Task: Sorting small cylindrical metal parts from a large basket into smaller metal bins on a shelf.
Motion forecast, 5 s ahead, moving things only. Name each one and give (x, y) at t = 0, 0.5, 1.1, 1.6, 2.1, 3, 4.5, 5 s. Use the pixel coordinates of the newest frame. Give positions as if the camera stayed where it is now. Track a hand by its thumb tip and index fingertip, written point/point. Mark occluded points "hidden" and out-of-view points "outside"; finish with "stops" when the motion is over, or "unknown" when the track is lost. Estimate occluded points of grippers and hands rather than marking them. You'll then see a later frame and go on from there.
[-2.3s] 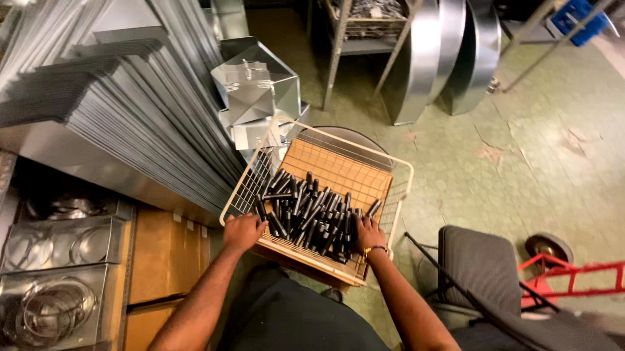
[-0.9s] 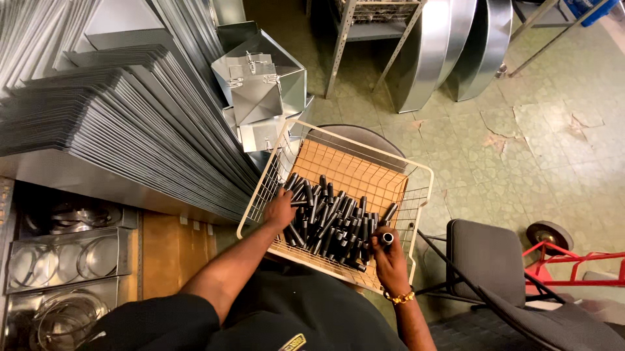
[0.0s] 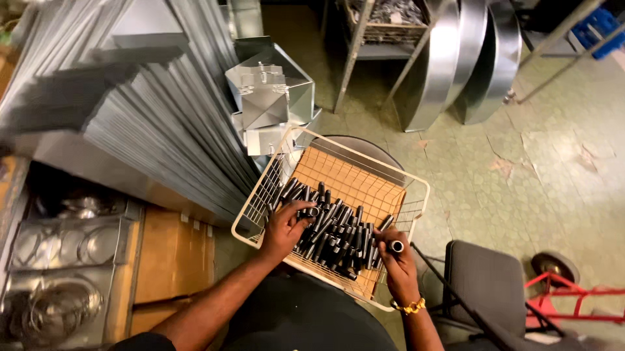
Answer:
short dark metal pipe: (307, 212) (274, 266) (116, 316) outside outside outside hidden outside
short dark metal pipe: (395, 248) (346, 252) (175, 276) (26, 312) outside outside (25, 229) outside
left hand: (308, 221)/(313, 205) (272, 266)/(271, 250) (124, 309)/(109, 297) outside outside outside outside outside
right hand: (383, 244)/(381, 246) (332, 267)/(331, 253) (180, 295)/(167, 266) (24, 328)/(24, 298) outside outside (36, 234)/(13, 234) (19, 256)/outside

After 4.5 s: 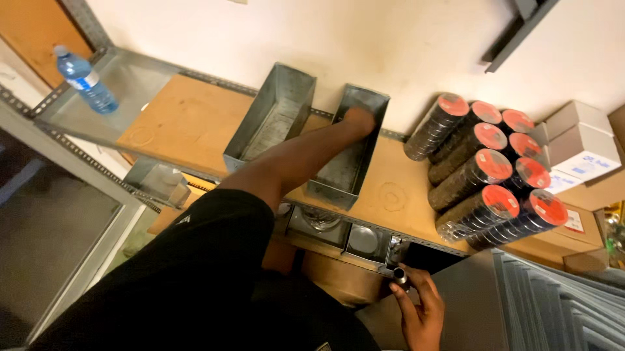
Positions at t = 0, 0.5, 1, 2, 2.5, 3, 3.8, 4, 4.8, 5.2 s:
short dark metal pipe: (400, 278) (386, 250) (366, 151) hidden hidden hidden hidden hidden hidden hidden
left hand: (371, 121)/(366, 125) (372, 249)/(390, 231) (366, 137)/(375, 137) (375, 112)/(373, 117) (377, 333)/(376, 319) outside outside outside outside outside
right hand: (394, 285)/(398, 268) (377, 264)/(407, 240) (382, 224)/(422, 201) (410, 305)/(424, 299) outside outside outside outside outside outside

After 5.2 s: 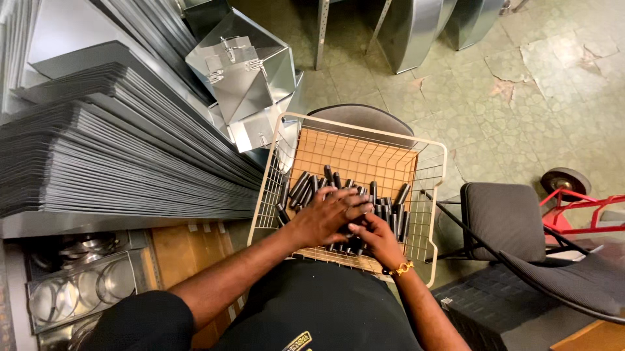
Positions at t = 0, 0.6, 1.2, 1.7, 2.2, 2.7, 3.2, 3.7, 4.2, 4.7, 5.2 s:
thick dark metal pipe: (357, 216) (387, 235) (400, 237) (360, 253) (298, 306) (229, 320) (237, 315) outside outside hidden hidden
short dark metal pipe: hidden (310, 179) (303, 189) (259, 282) outside outside outside outside stops
left hand: (349, 240)/(364, 204) (321, 182)/(311, 177) (314, 190)/(306, 188) (247, 294)/(248, 297) outside outside outside outside outside outside outside
right hand: (348, 227)/(354, 225) (373, 242)/(377, 227) (388, 246)/(387, 236) (360, 270)/(360, 264) (305, 319)/(303, 312) (232, 332)/(228, 324) (237, 328)/(231, 318) outside outside outside outside

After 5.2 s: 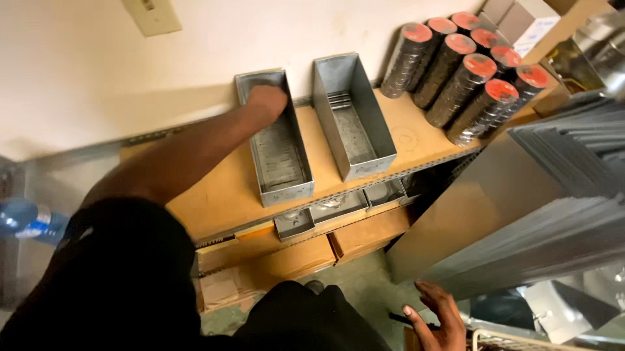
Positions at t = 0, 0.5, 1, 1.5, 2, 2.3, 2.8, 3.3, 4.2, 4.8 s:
short dark metal pipe: hidden hidden hidden hidden hidden hidden hidden hidden outside (356, 120)
left hand: (272, 103)/(274, 109) (395, 277)/(386, 270) outside outside outside outside outside outside (390, 341)/(383, 344) (359, 118)/(341, 126)
right hand: (407, 307)/(416, 285) outside outside outside outside outside outside outside outside outside

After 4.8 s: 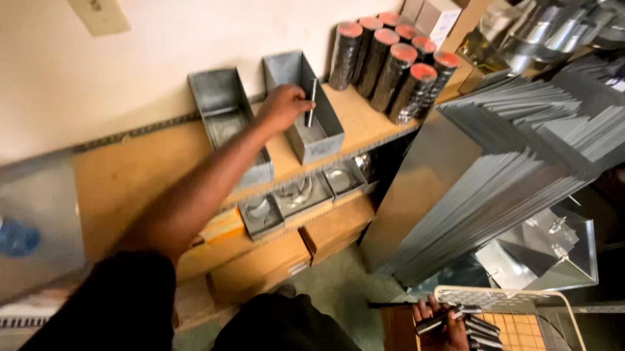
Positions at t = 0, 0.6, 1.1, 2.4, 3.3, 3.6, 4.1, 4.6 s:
short dark metal pipe: (436, 321) (398, 266) (368, 199) hidden hidden hidden hidden hidden
short dark metal pipe: (311, 102) (305, 114) (298, 105) stops
left hand: (314, 103)/(299, 110) (302, 121)/(298, 114) (336, 179)/(350, 164) (306, 100)/(298, 103) outside outside outside outside
right hand: (452, 313)/(443, 306) (397, 258)/(398, 257) (366, 189)/(372, 182) outside outside outside outside outside

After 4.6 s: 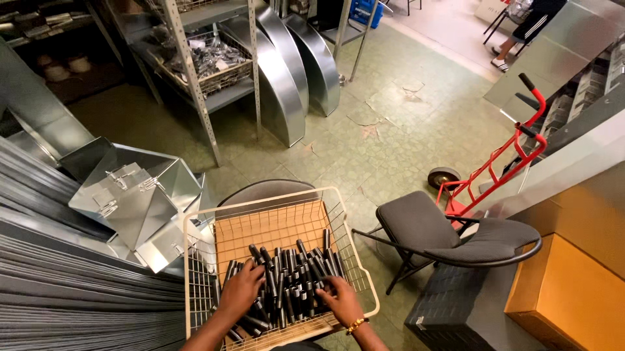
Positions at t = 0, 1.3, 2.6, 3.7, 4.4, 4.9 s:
left hand: (264, 278)/(264, 268) outside unknown
right hand: (317, 291)/(321, 280) outside outside (340, 318)/(339, 312) (325, 298)/(332, 297) (306, 303)/(301, 292)

